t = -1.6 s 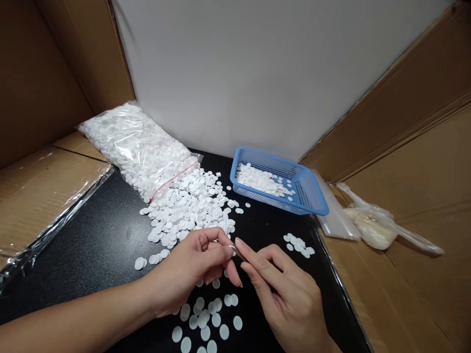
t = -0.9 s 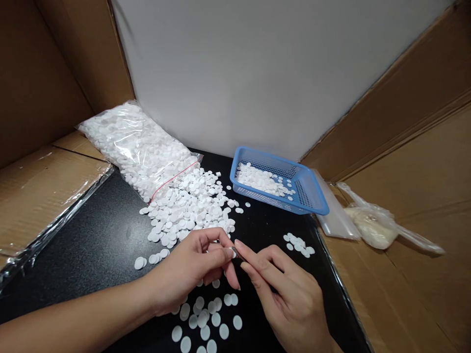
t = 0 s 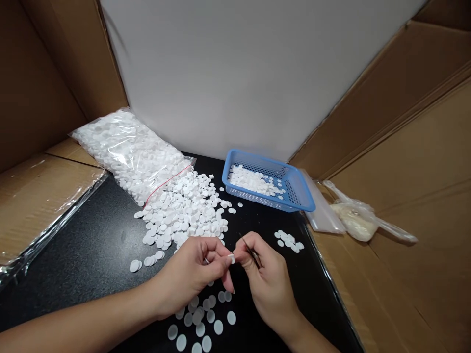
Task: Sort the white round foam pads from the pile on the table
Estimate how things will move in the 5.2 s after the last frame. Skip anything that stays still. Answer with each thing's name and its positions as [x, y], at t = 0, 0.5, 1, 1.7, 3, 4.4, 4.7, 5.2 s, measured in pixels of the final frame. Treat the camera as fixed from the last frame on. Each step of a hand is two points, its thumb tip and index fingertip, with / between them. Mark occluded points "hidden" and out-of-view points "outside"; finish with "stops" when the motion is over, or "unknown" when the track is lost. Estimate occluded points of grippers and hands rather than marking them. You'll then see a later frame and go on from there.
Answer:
metal thread snips: [252, 254] [261, 228] [264, 233] stops
white round foam pad: hidden hidden hidden hidden hidden [210, 259] [212, 258] [212, 277]
left hand: [243, 259]/[234, 270] [182, 265]/[169, 287] [186, 314]/[201, 296] [132, 276]/[148, 262] [171, 298]/[171, 308] [178, 254]/[181, 264] [176, 257]/[176, 259] [174, 248]/[172, 258]
right hand: [239, 241]/[243, 262] [259, 228]/[258, 224] [218, 282]/[207, 292] [178, 302]/[156, 316] [188, 285]/[187, 296] [215, 257]/[216, 267] [215, 256]/[212, 263] [216, 270]/[222, 278]

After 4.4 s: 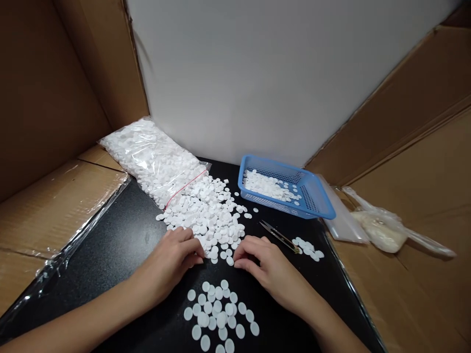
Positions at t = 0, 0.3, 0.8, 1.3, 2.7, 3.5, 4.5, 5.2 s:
white round foam pad: [230, 261] [232, 259] [232, 278] [232, 283] hidden hidden hidden hidden
left hand: [198, 254]/[202, 264] [196, 257]/[196, 258] [194, 248]/[193, 257] [199, 261]/[201, 268] [189, 265]/[190, 271] [182, 274]/[193, 272] [190, 266]/[196, 272] [190, 264]/[191, 268]
right hand: [235, 259]/[237, 269] [234, 257]/[232, 264] [236, 272]/[242, 280] [239, 270]/[233, 273] [230, 274]/[229, 275] [225, 268]/[227, 275] [224, 266]/[225, 272] [232, 259]/[229, 268]

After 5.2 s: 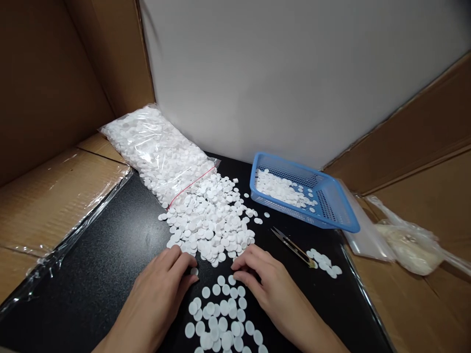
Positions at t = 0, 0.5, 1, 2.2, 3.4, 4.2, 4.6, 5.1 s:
white round foam pad: hidden hidden hidden [231, 277] [241, 289] hidden hidden hidden
left hand: [192, 271]/[194, 275] [195, 296]/[213, 308] [209, 291]/[221, 289] [209, 271]/[210, 279] [201, 252]/[208, 254] [207, 280]/[204, 285] [201, 261]/[202, 270] [209, 265]/[210, 269]
right hand: [239, 268]/[235, 278] [240, 282]/[239, 291] [243, 277]/[231, 286] [236, 274]/[237, 288] [252, 240]/[251, 249] [230, 285]/[231, 296] [229, 257]/[226, 264] [235, 268]/[234, 280]

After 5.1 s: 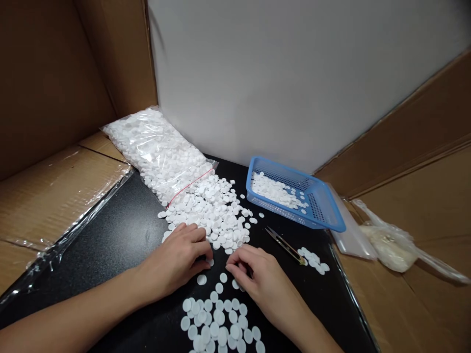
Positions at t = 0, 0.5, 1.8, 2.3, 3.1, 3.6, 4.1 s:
metal thread snips: [286, 245] [286, 245] [286, 238] [302, 226] [238, 261] [233, 262] [230, 266]
white round foam pad: hidden hidden hidden [219, 263] [216, 254] [216, 255] [218, 258]
left hand: [207, 261]/[208, 265] [214, 273]/[211, 281] [205, 269]/[210, 275] [231, 259]/[222, 254] [226, 253]/[224, 255] [228, 256]/[225, 258] [229, 259]/[227, 263]
right hand: [231, 265]/[231, 275] [222, 262]/[213, 267] [290, 247]/[291, 244] [303, 225]/[305, 213] [228, 270]/[225, 233] [237, 264]/[222, 240] [234, 269]/[218, 245]

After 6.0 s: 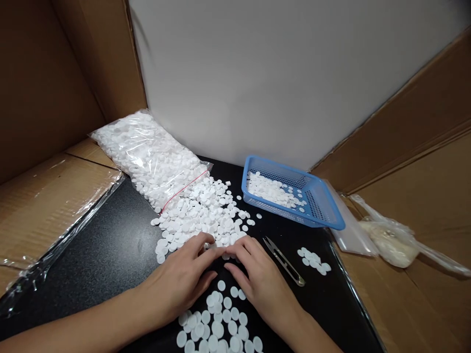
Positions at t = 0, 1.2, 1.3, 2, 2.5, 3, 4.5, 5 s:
left hand: [208, 270]/[229, 254] [208, 261]/[210, 275] [207, 258]/[208, 271] [214, 285]/[210, 280] [210, 262]/[214, 260] [209, 259]/[216, 261] [196, 231]/[204, 231] [217, 269]/[216, 280]
right hand: [233, 259]/[222, 259] [234, 286]/[233, 296] [237, 275]/[231, 285] [229, 268]/[224, 277] [233, 261]/[224, 263] [239, 273]/[248, 284] [243, 257]/[240, 267] [242, 263]/[237, 273]

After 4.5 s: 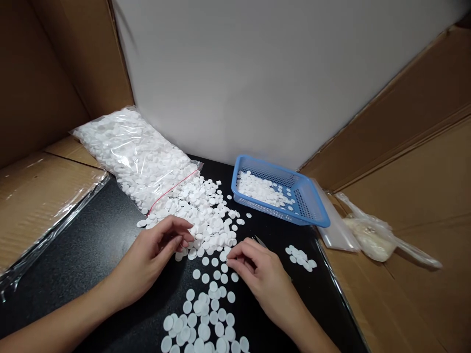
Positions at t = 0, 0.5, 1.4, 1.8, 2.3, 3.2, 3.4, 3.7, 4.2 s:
white round foam pad: hidden hidden hidden hidden hidden [222, 257] [222, 255] [219, 284] hidden
left hand: [183, 234]/[192, 234] [205, 272]/[204, 283] [192, 262]/[208, 268] [193, 276]/[211, 288] [198, 261]/[206, 264] [199, 262]/[198, 271] [198, 258]/[197, 269] [193, 292]/[197, 304] [194, 267]/[199, 278]
right hand: [232, 258]/[228, 269] [231, 265]/[226, 275] [241, 270]/[241, 275] [247, 262]/[239, 269] [227, 260]/[218, 259] [228, 261]/[222, 262] [226, 256]/[223, 266] [221, 286]/[222, 298] [223, 283]/[220, 278]

